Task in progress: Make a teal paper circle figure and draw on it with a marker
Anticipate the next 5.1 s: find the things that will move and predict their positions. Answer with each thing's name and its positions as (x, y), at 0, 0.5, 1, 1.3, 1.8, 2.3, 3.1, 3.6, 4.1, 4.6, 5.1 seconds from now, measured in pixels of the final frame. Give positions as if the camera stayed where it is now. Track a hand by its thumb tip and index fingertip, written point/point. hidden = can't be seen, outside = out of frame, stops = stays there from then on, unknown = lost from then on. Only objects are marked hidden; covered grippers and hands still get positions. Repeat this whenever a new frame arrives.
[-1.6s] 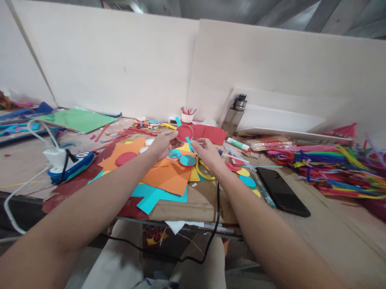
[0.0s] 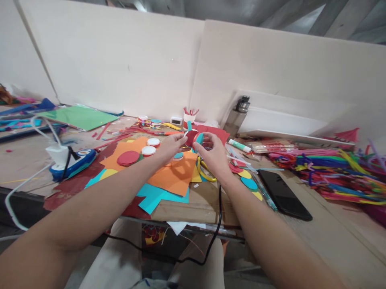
teal paper circle: (199, 140) (201, 140) (200, 141) (197, 144) (196, 143) (198, 143) (202, 139) (208, 135) (197, 144) (197, 146) (195, 148)
red-lined white lid with teal strip: (191, 138) (193, 140) (194, 141) (190, 145) (188, 144) (190, 144) (195, 138) (189, 138) (189, 145) stops
left hand: (191, 137)/(191, 141) (197, 139)/(194, 142) (197, 138)/(193, 143) (194, 136)/(195, 142) (188, 132)/(197, 141) (191, 134)/(196, 139) (196, 146)/(198, 131) (183, 126)/(194, 135) (191, 134)/(200, 142) stops
right hand: (195, 142)/(201, 135) (196, 141)/(203, 135) (194, 140)/(203, 136) (197, 139)/(200, 143) (196, 152)/(196, 131) (199, 153)/(196, 130) (196, 144)/(202, 136) (202, 141)/(205, 130) (195, 157)/(196, 135) (197, 158)/(193, 134) (195, 156)/(189, 136)

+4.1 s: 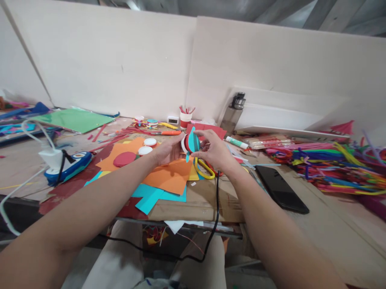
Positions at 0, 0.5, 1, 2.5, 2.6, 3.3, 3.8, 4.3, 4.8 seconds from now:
teal paper circle: (193, 142) (193, 144) (191, 146) (190, 144) (188, 143) (184, 139) (178, 136) (156, 120) (159, 128)
left hand: (186, 132)/(196, 140) (186, 133)/(196, 140) (187, 134)/(195, 140) (192, 140)/(192, 143) (191, 140)/(191, 142) (184, 140)/(184, 140) (180, 132)/(178, 135) (156, 117)/(158, 115) (160, 124)/(162, 120)
right hand: (191, 155)/(192, 133) (193, 156)/(188, 133) (192, 154)/(185, 135) (190, 145)/(193, 147) (192, 144)/(193, 146) (215, 135)/(213, 133) (215, 135)/(212, 134) (207, 139)/(204, 138) (219, 133)/(216, 133)

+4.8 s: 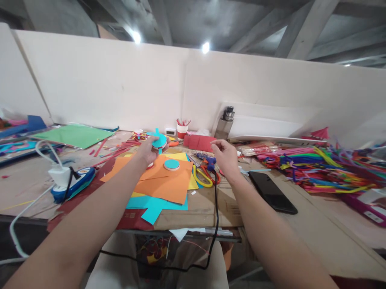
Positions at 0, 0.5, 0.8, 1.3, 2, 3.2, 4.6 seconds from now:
teal paper circle: (159, 141) (160, 144) (159, 143) (155, 139) (167, 148) (178, 154) (186, 163)
white and red marker pen: hidden hidden hidden hidden (222, 160) (226, 146) (207, 154)
left hand: (160, 139)/(162, 135) (161, 139)/(163, 137) (162, 140)/(163, 137) (156, 137)/(158, 133) (169, 144)/(170, 142) (181, 151)/(182, 146) (192, 159)/(192, 149)
right hand: (213, 144)/(211, 145) (218, 141)/(215, 140) (239, 136)/(238, 134) (239, 138)/(237, 137) (224, 169)/(224, 163) (221, 137)/(219, 146) (193, 146)/(196, 147)

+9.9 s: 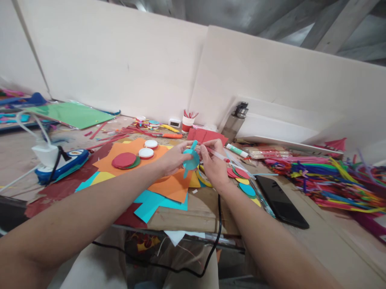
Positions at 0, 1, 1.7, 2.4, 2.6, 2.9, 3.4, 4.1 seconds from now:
white and red marker pen: (218, 154) (217, 154) (217, 154) (217, 154) (217, 154) (217, 154) (240, 148) (232, 162)
left hand: (198, 159)/(201, 144) (201, 159)/(201, 145) (200, 160)/(201, 144) (200, 159)/(201, 144) (200, 159)/(201, 144) (201, 159)/(201, 145) (194, 156)/(196, 144) (190, 152)/(191, 143)
right hand: (202, 145)/(204, 147) (202, 145)/(204, 147) (202, 145)/(204, 147) (202, 145)/(204, 147) (202, 145)/(204, 147) (202, 145)/(204, 147) (225, 138)/(225, 137) (230, 170)/(224, 168)

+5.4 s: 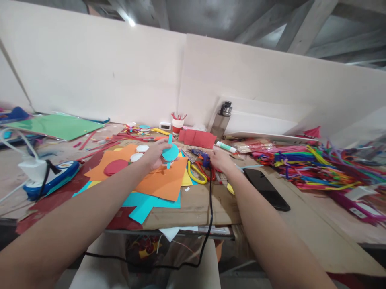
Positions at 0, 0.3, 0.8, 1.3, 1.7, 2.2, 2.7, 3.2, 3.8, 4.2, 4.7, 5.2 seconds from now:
teal paper circle: (170, 153) (171, 153) (174, 155) (174, 155) (174, 156) (176, 157) (177, 157) stops
white and red marker pen: hidden hidden hidden (215, 150) (210, 145) (199, 151) (200, 152) (198, 153) stops
left hand: (175, 145)/(175, 141) (177, 146)/(176, 143) (178, 146)/(179, 144) (179, 147)/(179, 144) (179, 148)/(181, 146) (182, 149)/(184, 145) (185, 148)/(185, 141) (187, 148)/(186, 141) stops

